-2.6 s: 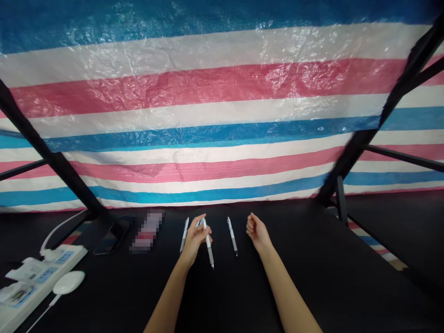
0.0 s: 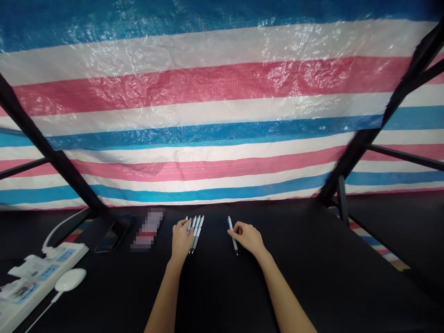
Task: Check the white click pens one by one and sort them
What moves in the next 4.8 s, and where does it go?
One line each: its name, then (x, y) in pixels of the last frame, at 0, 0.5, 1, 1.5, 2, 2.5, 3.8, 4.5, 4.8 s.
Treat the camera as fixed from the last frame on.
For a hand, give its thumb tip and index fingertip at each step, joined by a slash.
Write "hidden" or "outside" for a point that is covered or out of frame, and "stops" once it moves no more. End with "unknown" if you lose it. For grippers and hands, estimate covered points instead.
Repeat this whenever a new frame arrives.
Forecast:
white click pen: (233, 235) (223, 224) (222, 227) (222, 231) (226, 225) (225, 228) (223, 229) (218, 228) (219, 227)
left hand: (190, 226)/(192, 220) (195, 222)/(197, 215) (214, 230)/(217, 224) (210, 226)/(211, 240) (211, 228)/(213, 226) (210, 227)/(212, 235) (207, 223)/(206, 239) (204, 221)/(204, 237) (207, 225)/(209, 230)
right hand: (229, 230)/(235, 235) (230, 228)/(230, 230) (234, 219)/(231, 225) (235, 220)/(238, 219) (241, 216)/(243, 216) (239, 218)/(241, 218) (237, 218)/(238, 218) (230, 224)/(227, 223) (233, 221)/(230, 221)

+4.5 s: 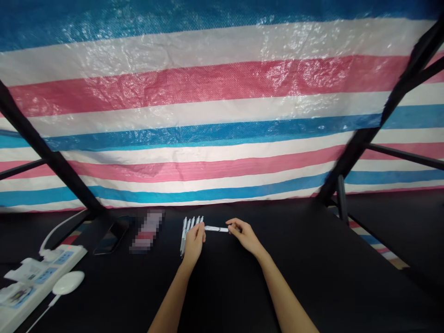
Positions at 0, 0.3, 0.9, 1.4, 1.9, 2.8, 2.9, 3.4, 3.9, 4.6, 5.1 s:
left hand: (203, 222)/(203, 237) (207, 225)/(209, 231) (193, 220)/(195, 233) (192, 220)/(195, 233) (193, 220)/(196, 233) (207, 224)/(206, 235) (207, 224)/(206, 235) (207, 224)/(205, 235) (208, 224)/(207, 234) (212, 226)/(213, 227) (213, 226)/(213, 228)
right hand: (229, 224)/(226, 223) (232, 222)/(230, 221) (237, 221)/(237, 220) (238, 221)/(239, 220) (237, 223)/(237, 222) (232, 222)/(232, 223) (232, 223)/(232, 223) (230, 226)/(230, 222) (230, 225)/(230, 224) (234, 221)/(234, 223) (229, 228)/(227, 220)

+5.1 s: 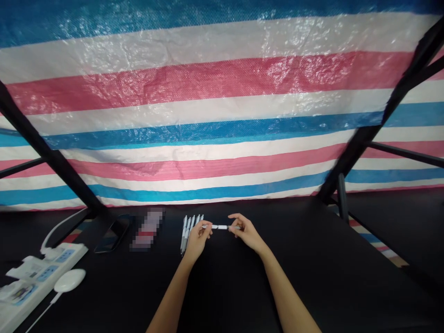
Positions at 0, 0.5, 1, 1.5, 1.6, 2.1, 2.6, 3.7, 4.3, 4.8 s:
white click pen: (221, 227) (221, 224) (220, 225) (220, 225) (220, 225) (220, 226) (219, 227) (173, 227) (187, 233) (209, 234)
white click pen: (183, 234) (183, 234) (183, 234) (183, 234) (183, 234) (183, 234) (183, 234) (183, 234) (191, 234) (214, 234)
white click pen: (187, 232) (187, 232) (187, 232) (187, 232) (187, 232) (187, 232) (187, 232) (187, 232) (194, 235) (217, 235)
white click pen: (192, 225) (192, 225) (192, 225) (192, 225) (192, 225) (192, 225) (192, 225) (192, 225) (198, 232) (220, 232)
white click pen: (198, 220) (198, 220) (198, 220) (198, 220) (198, 220) (198, 220) (198, 220) (198, 220) (201, 232) (224, 231)
white click pen: (202, 217) (202, 217) (202, 217) (202, 217) (202, 217) (202, 217) (202, 217) (202, 217) (204, 232) (226, 232)
left hand: (213, 224)/(213, 226) (211, 223)/(211, 225) (210, 222)/(211, 226) (210, 222)/(210, 226) (209, 222)/(210, 226) (209, 221)/(210, 226) (209, 222)/(209, 227) (178, 223)/(175, 221) (189, 226)/(187, 226) (210, 229)/(209, 229)
right hand: (229, 227)/(228, 218) (231, 225)/(229, 216) (231, 223)/(231, 225) (230, 224)/(231, 224) (230, 225)/(232, 226) (232, 222)/(233, 231) (230, 226)/(232, 231) (228, 219)/(225, 228) (230, 218)/(228, 227) (236, 220)/(234, 226)

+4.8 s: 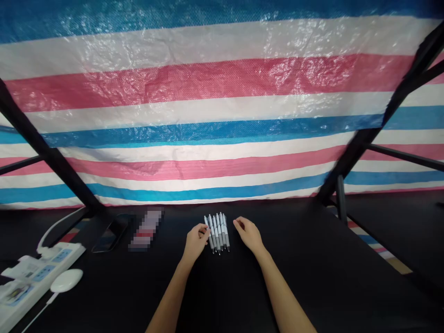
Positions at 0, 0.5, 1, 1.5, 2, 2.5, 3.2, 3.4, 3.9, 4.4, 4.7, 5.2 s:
right hand: (235, 220)/(234, 226) (234, 228)/(232, 220) stops

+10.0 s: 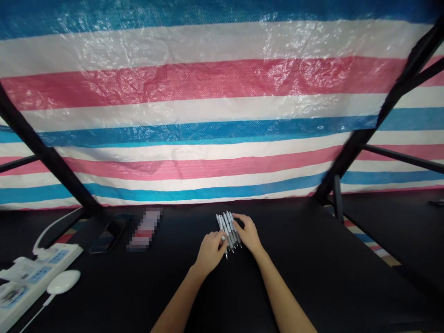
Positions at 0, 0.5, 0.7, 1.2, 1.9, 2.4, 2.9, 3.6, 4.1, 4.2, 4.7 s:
white click pen: (223, 242) (200, 221) (198, 220) (203, 224) (211, 223) (213, 223) (213, 224) (211, 223) (212, 223) (212, 223) (203, 223)
white click pen: (223, 230) (221, 221) (226, 219) (228, 228) stops
white click pen: (226, 232) (224, 219) (229, 218) stops
white click pen: (229, 230) (227, 216) (232, 215) (234, 220) stops
white click pen: (232, 229) (230, 215) (235, 214) (237, 218) stops
white click pen: (235, 229) (233, 216) (238, 215) (239, 219) stops
left hand: (225, 241)/(227, 241) (203, 222)/(196, 216) (201, 220)/(191, 214) (213, 223)/(208, 221) (198, 219)/(197, 218) (197, 218)/(196, 221) (197, 219)/(197, 222) (196, 219)/(196, 222) (197, 220)/(197, 222) (197, 219)/(197, 222) (192, 218)/(191, 223)
right hand: (235, 220)/(230, 214) (222, 233)/(216, 225) (226, 231)/(220, 223) (222, 225)/(216, 225) (225, 222)/(220, 229) (227, 221)/(224, 221) (226, 224)/(224, 225) (225, 227)/(225, 222) (224, 228)/(225, 220) (225, 228)/(224, 218) (227, 224)/(226, 224)

